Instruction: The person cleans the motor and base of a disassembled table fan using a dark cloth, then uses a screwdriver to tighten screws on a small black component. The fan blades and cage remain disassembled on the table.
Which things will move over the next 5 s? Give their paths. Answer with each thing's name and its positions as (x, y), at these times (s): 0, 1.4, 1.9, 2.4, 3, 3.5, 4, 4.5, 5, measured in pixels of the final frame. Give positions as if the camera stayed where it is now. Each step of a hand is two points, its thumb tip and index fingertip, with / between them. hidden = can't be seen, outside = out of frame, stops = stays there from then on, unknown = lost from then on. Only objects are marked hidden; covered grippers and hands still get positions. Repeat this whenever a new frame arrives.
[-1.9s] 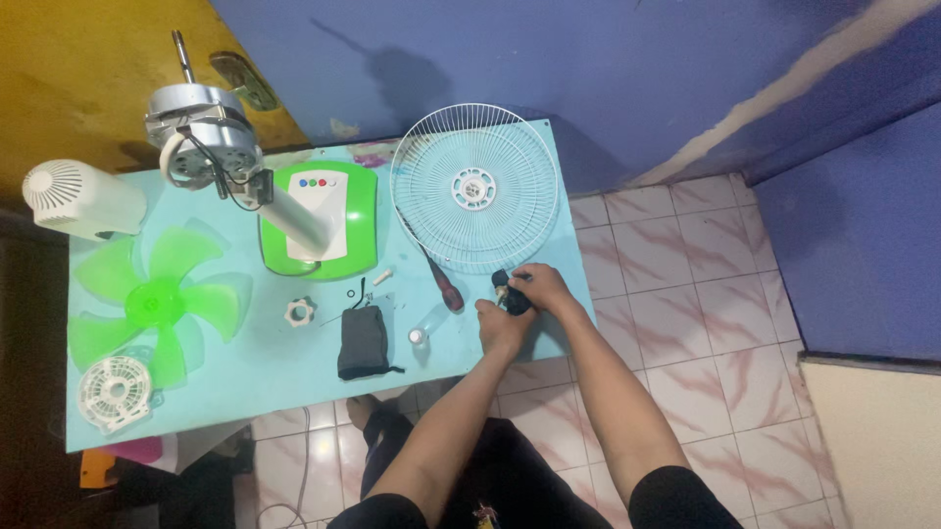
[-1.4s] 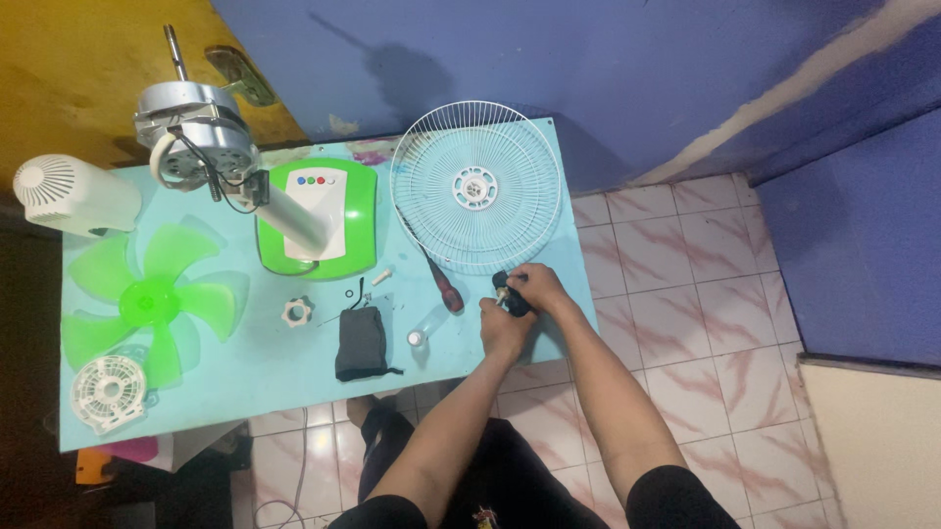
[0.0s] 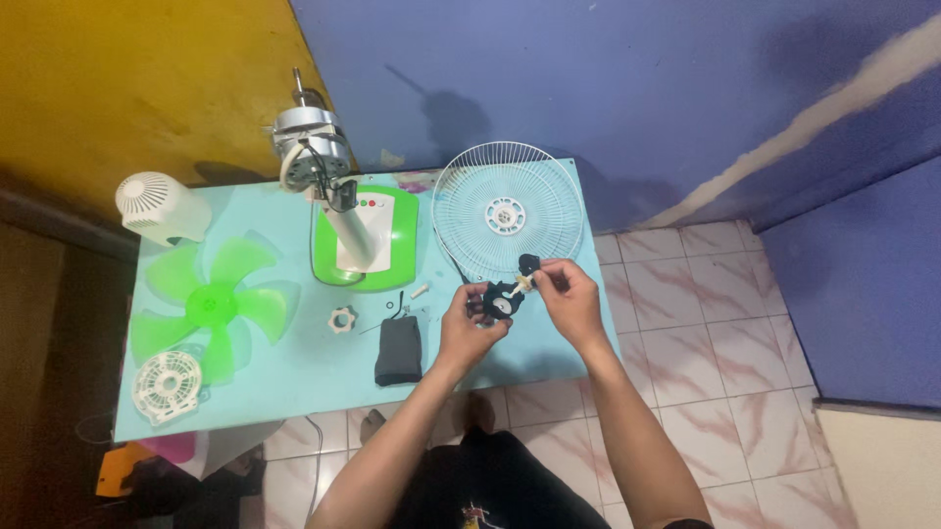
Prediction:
black plastic gearbox: (494, 303) (431, 289) (431, 283) (424, 285) (428, 286) (431, 285) (434, 282) (421, 295) (370, 308)
black gearbox cover with gear shaft: (528, 267) (431, 279) (433, 279) (429, 281) (430, 280) (440, 280) (442, 277) hidden hidden
left hand: (509, 321)/(488, 290) (466, 307)/(437, 274) (456, 301)/(426, 277) (450, 307)/(420, 274) (449, 303)/(417, 274) (453, 306)/(427, 271) (453, 305)/(425, 272) (403, 294)/(405, 287) (350, 309)/(350, 293)
right hand: (536, 273)/(538, 271) (446, 302)/(446, 284) (420, 314)/(414, 294) (419, 330)/(440, 301) (429, 312)/(445, 293) (443, 310)/(446, 281) (440, 304)/(448, 279) (422, 316)/(442, 288) (392, 308)/(400, 300)

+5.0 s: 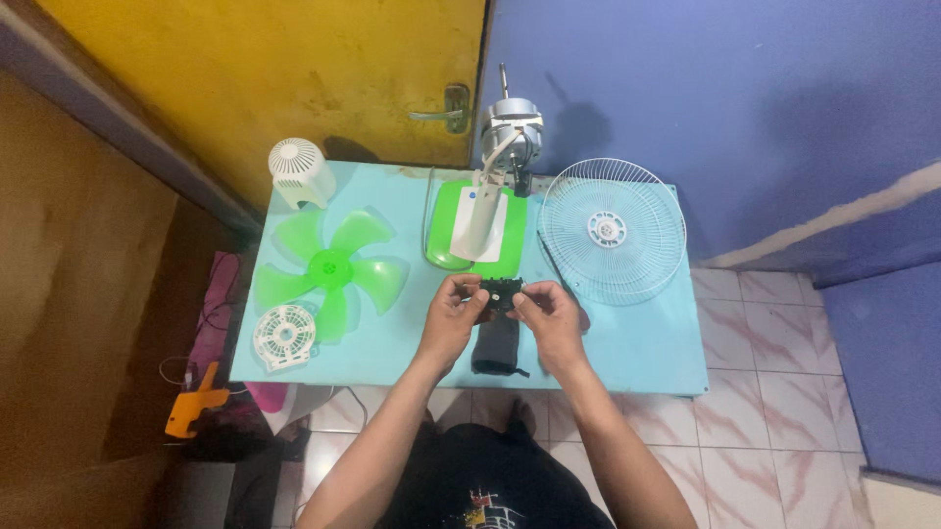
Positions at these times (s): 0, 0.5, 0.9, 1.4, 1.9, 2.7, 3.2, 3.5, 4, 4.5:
black plastic gearbox: (498, 294) (453, 295) (445, 297) (467, 296) (509, 291) (519, 282) stops
small screw: hidden hidden hidden hidden (537, 315) (545, 283) (543, 274) (542, 273) hidden hidden
left hand: (484, 292)/(481, 278) (462, 309)/(453, 277) (453, 310)/(443, 283) (474, 308)/(463, 281) (512, 310)/(504, 276) (525, 301)/(516, 265) (531, 304)/(518, 266) (534, 302)/(519, 267) (527, 299)/(517, 269) (521, 297)/(514, 266)
right hand: (519, 297)/(524, 290) (499, 300)/(496, 298) (500, 341)/(499, 336) (502, 331)/(499, 314) (546, 321)/(539, 315) (552, 278)/(546, 279) (549, 273)/(544, 278) (549, 270)/(551, 272) (569, 275)/(566, 278) (573, 328)/(589, 320)

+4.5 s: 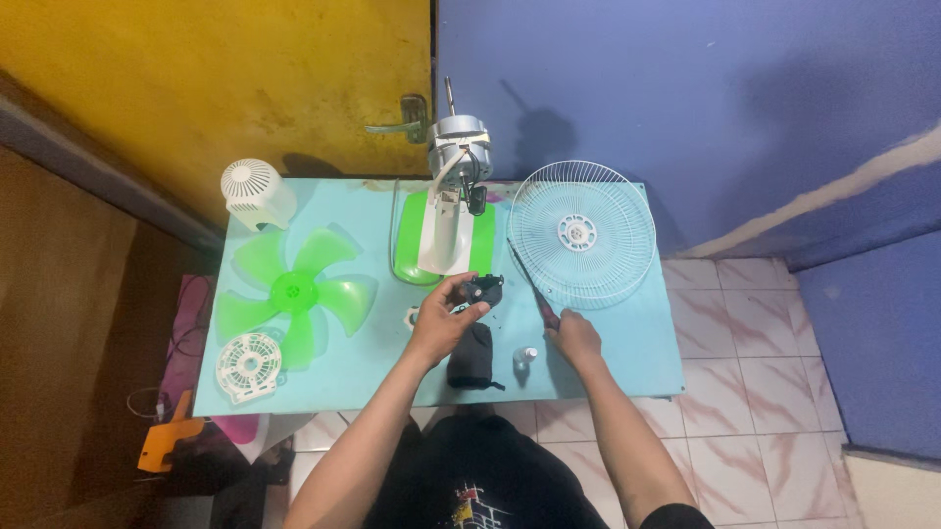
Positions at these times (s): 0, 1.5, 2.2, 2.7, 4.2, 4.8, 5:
black plastic gearbox: (479, 291) (451, 286) (454, 290) stops
red-handled screwdriver: (538, 295) (576, 263) (526, 251) (513, 236) (520, 232) stops
left hand: (485, 308)/(477, 276) (460, 299)/(450, 268) (458, 304)/(453, 274) (461, 307)/(457, 278) stops
right hand: (545, 332)/(562, 323) (632, 232)/(643, 203) (569, 223)/(601, 194) (558, 213)/(572, 181) (550, 217)/(568, 188) (545, 215)/(567, 192) (552, 221)/(569, 197)

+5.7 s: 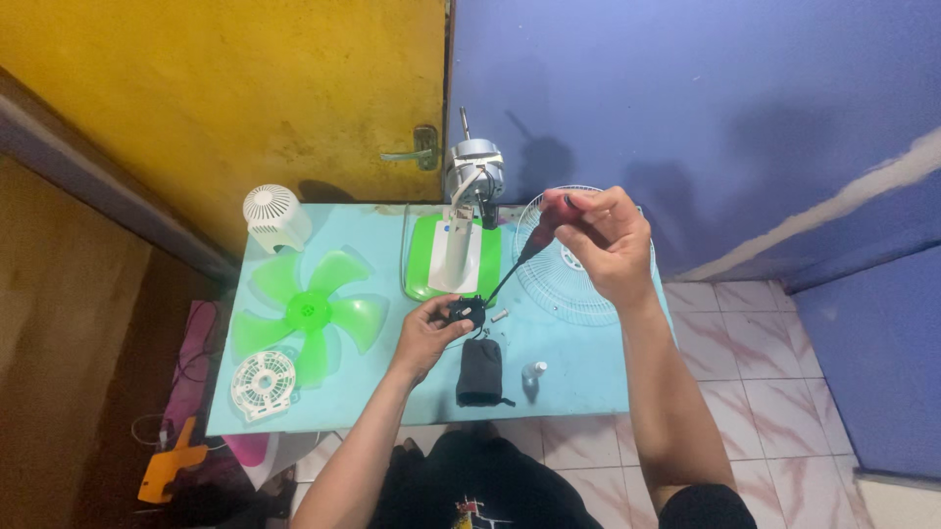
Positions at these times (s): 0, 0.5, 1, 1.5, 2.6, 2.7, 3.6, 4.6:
black plastic gearbox: (465, 312) (466, 309) (466, 306) (461, 315) (475, 312) (477, 311) (465, 292) (459, 288)
red-handled screwdriver: (537, 241) (540, 246) (560, 244) (583, 307) (530, 284) stops
small screw: hidden hidden hidden hidden hidden (521, 332) (492, 300) (481, 295)
left hand: (467, 326)/(461, 299) (466, 324)/(460, 296) (468, 323)/(461, 296) (465, 322)/(459, 306) (486, 325)/(474, 299) (487, 325)/(477, 296) (480, 311)/(467, 281) (482, 311)/(467, 275)
right hand: (565, 232)/(577, 211) (564, 228)/(584, 205) (584, 227)/(605, 183) (586, 337)/(607, 341) (541, 339)/(541, 335) (524, 331)/(525, 329) (500, 305)/(499, 298) (488, 302)/(484, 295)

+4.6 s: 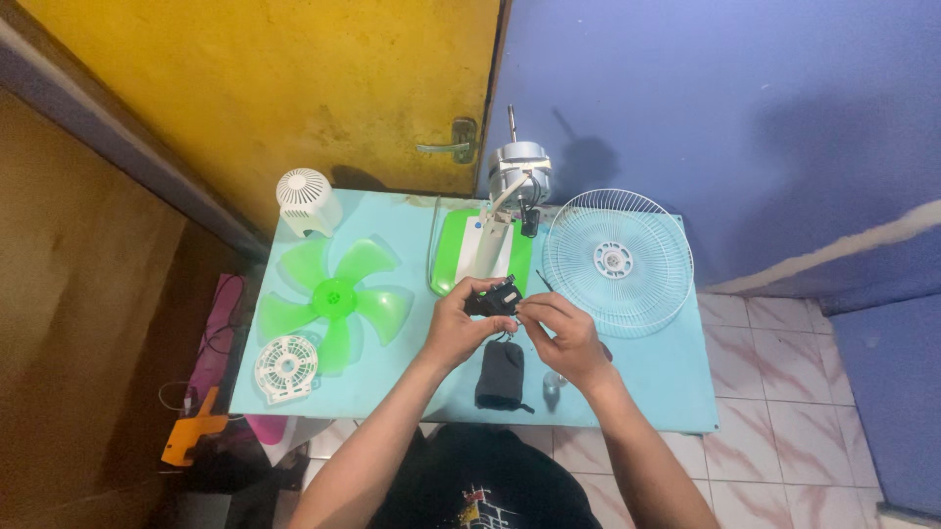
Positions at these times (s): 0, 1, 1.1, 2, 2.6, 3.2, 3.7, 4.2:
black plastic gearbox: (494, 298) (498, 291) (498, 291) (490, 280) (478, 276) (476, 276) (481, 276) (485, 281)
red-handled screwdriver: (548, 287) (581, 324) (578, 324) (653, 277) (618, 238) (601, 233) (592, 231) (560, 221)
left hand: (516, 324)/(503, 285) (511, 313)/(495, 280) (510, 313)/(494, 279) (498, 300)/(494, 263) (488, 298)/(485, 259) (488, 298)/(486, 260) stops
right hand: (524, 316)/(521, 309) (591, 355)/(602, 344) (595, 350)/(599, 340) (714, 266)/(753, 234) (674, 225)/(722, 198) (647, 220)/(696, 184) (626, 221)/(676, 179) (582, 208)/(615, 159)

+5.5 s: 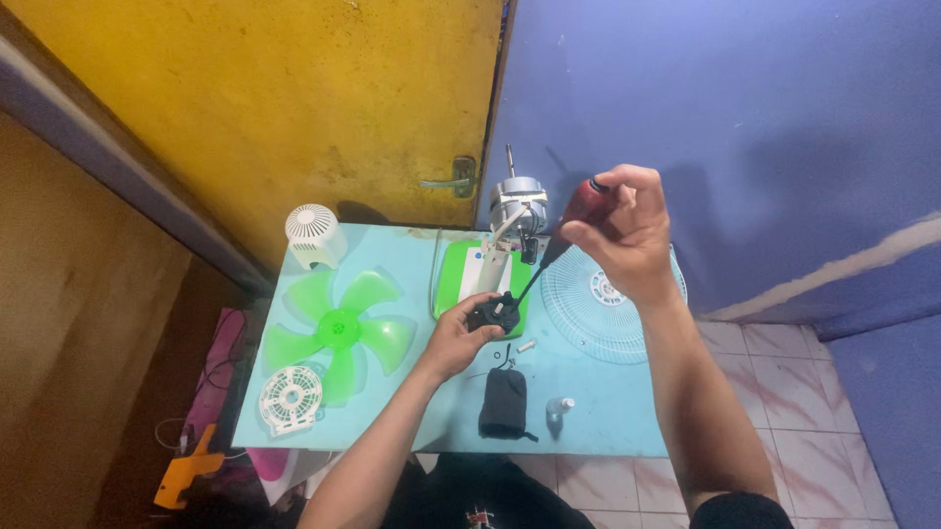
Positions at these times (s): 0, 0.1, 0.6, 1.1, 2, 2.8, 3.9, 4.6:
right hand: (564, 227)/(600, 180) (580, 228)/(604, 186) (566, 231)/(596, 193) (554, 236)/(566, 194) (563, 226)/(580, 185) (569, 229)/(578, 199) (557, 223)/(581, 180) (574, 230)/(594, 191)

